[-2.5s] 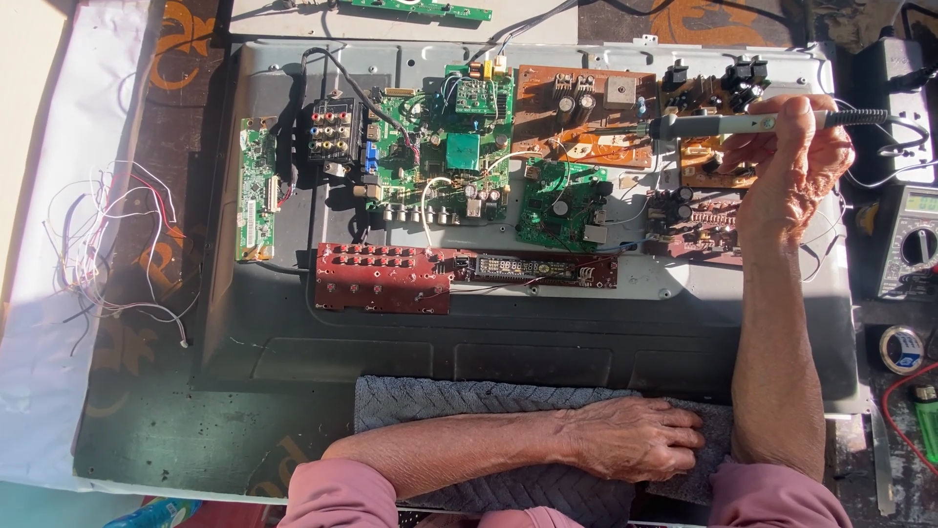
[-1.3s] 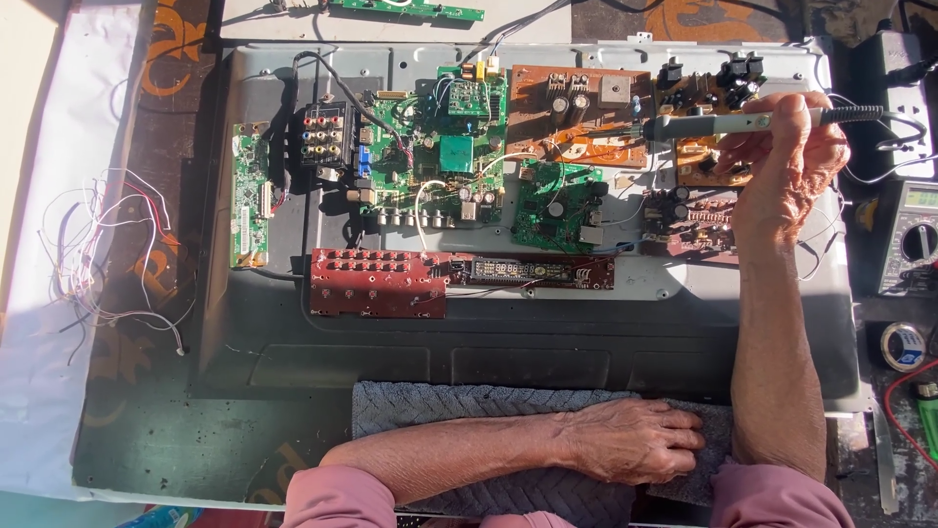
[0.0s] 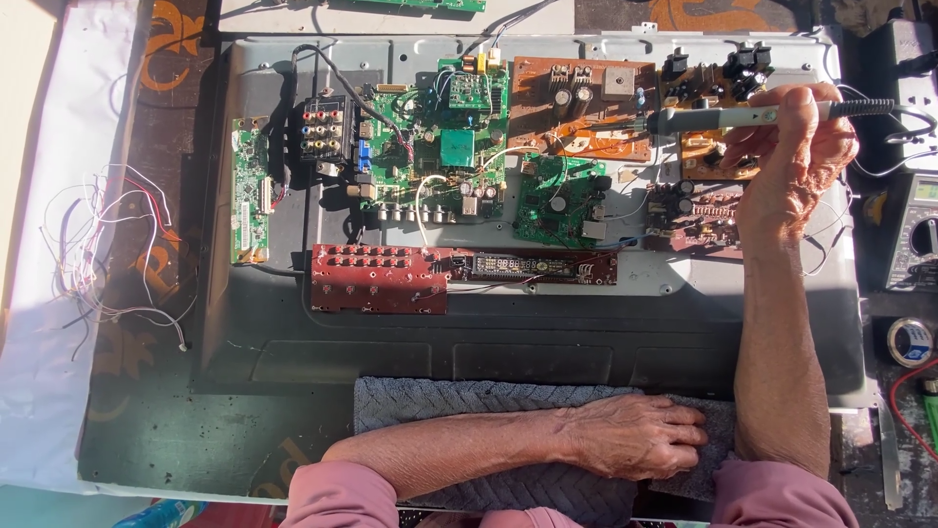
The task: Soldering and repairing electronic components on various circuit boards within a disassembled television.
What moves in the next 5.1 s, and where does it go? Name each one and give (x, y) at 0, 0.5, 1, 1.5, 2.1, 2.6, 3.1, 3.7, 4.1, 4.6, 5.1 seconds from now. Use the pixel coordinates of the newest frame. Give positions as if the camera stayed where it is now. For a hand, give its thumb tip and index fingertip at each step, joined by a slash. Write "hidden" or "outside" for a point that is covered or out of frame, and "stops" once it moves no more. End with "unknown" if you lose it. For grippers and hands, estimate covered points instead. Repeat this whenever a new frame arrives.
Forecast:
gray and white soldering iron: (725, 117) (724, 118) (725, 119) (725, 121) (724, 120) (708, 122) (699, 122) (712, 118) (716, 126) stops
right hand: (795, 92)/(755, 111) (799, 95)/(765, 112) (796, 98)/(769, 113) (790, 104)/(774, 108) (789, 101)/(773, 116) (771, 103)/(752, 116) (760, 104)/(744, 112) (777, 99)/(766, 107) (775, 100)/(745, 113) (756, 106)/(745, 116) (756, 106)/(735, 117)

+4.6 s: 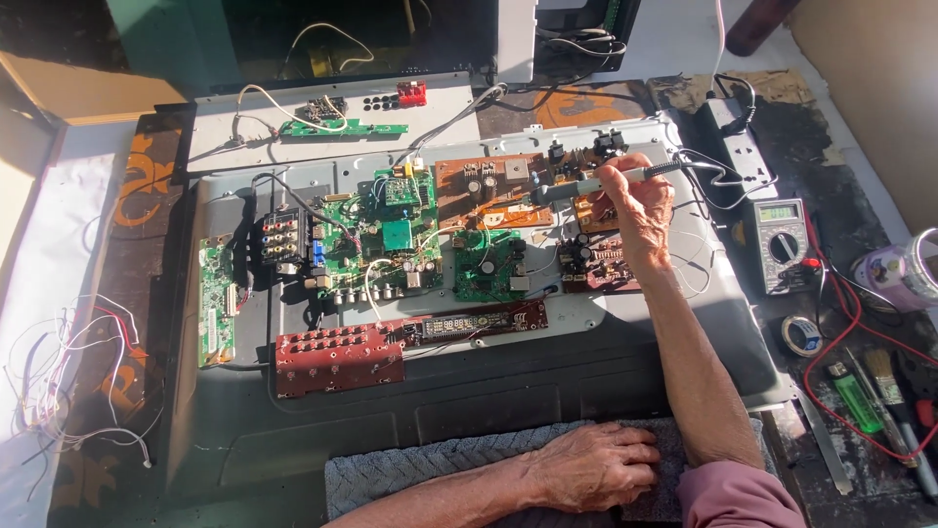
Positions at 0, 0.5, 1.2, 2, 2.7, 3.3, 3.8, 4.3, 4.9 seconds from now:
gray and white soldering iron: (583, 186) (578, 187) (582, 188) (578, 190) (577, 189) (581, 188) (569, 190) (556, 196) (555, 199)
right hand: (604, 169)/(603, 177) (601, 169)/(594, 178) (613, 164)/(610, 176) (610, 168)/(604, 178) (608, 169)/(603, 176) (612, 168)/(604, 176) (598, 171)/(594, 181) (583, 175)/(585, 183) (580, 182)/(580, 184)

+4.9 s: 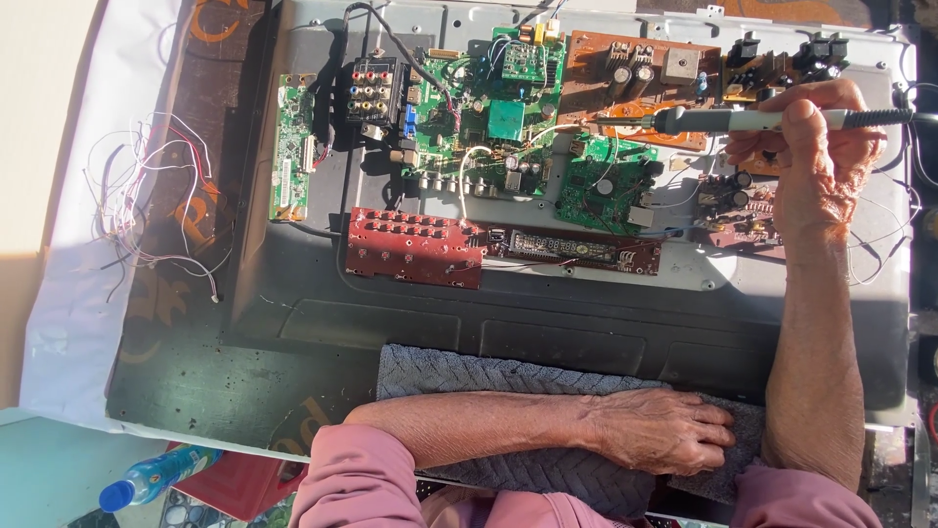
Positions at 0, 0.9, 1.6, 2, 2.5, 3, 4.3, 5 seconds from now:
gray and white soldering iron: (736, 120) (738, 120) (762, 121) (763, 121) (760, 121) (760, 122) (740, 117) (735, 119)
right hand: (792, 104)/(778, 108) (796, 105)/(783, 115) (829, 98)/(814, 110) (827, 98)/(814, 109) (825, 98)/(817, 108) (824, 99)/(817, 109) (804, 98)/(799, 104) (798, 102)/(795, 106)

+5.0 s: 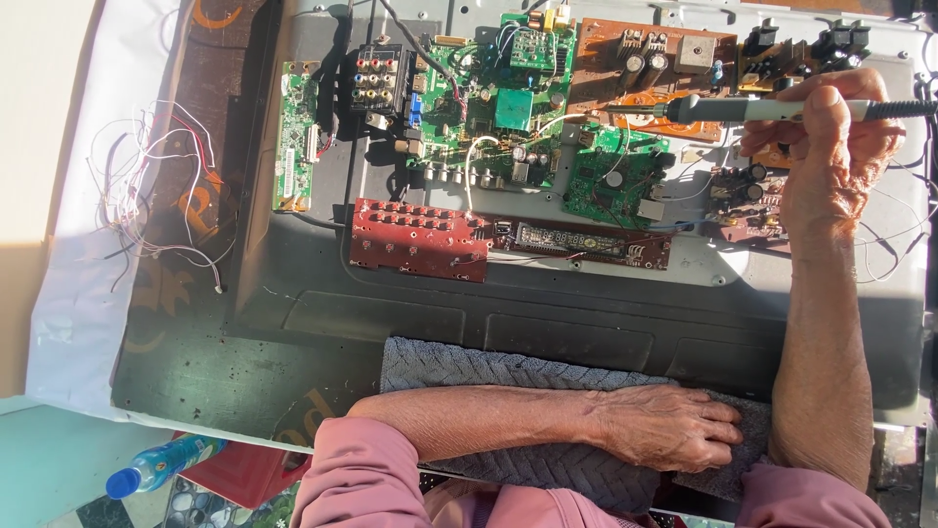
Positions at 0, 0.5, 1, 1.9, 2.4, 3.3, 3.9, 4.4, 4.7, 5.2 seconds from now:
gray and white soldering iron: (750, 110) (752, 111) (752, 113) (753, 109) (754, 109) (752, 110) (753, 111) (750, 109) (751, 109) (796, 95)
right hand: (818, 92)/(814, 96) (821, 91)/(812, 98) (814, 95)/(801, 99) (815, 88)/(805, 101) (817, 89)/(807, 100) (817, 91)/(800, 101) (819, 92)/(807, 100) (812, 97)/(803, 99) (813, 94)/(802, 100) (878, 85)/(859, 90)

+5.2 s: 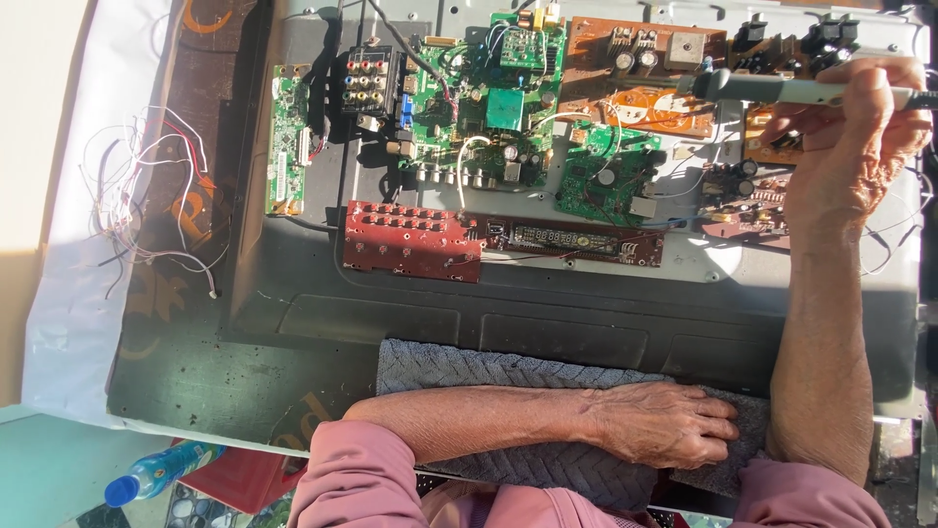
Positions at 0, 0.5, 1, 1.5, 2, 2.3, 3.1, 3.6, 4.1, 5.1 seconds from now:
gray and white soldering iron: (784, 91) (856, 78) (885, 77) (894, 79) (878, 76) (872, 77) (880, 74) (934, 87) outside (908, 93)
right hand: (864, 80)/(847, 84) outside/(907, 78) outside outside outside/(919, 77) outside/(910, 78) outside/(929, 72) outside outside outside

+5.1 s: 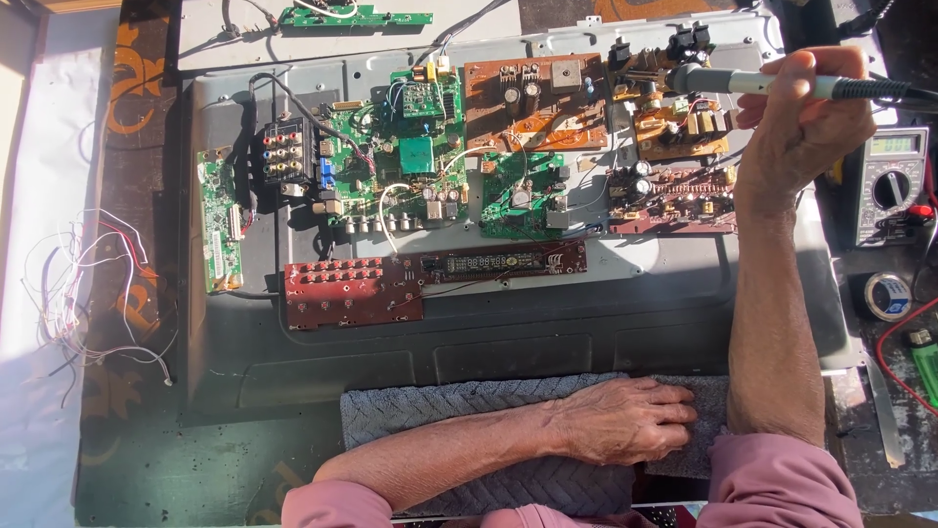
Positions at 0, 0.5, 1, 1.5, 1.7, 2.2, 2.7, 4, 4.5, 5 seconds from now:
gray and white soldering iron: (739, 82) (745, 84) (732, 88) (728, 90) (728, 90) (718, 92) (711, 96) (732, 88) stops
right hand: (804, 59)/(785, 64) (813, 67)/(802, 65) (793, 66)/(781, 72) (787, 67)/(773, 75) (785, 74)/(778, 77) (777, 72)/(763, 85) (766, 79)/(753, 93) (793, 73)/(785, 75) (798, 69)/(791, 75) (808, 65)/(792, 70)

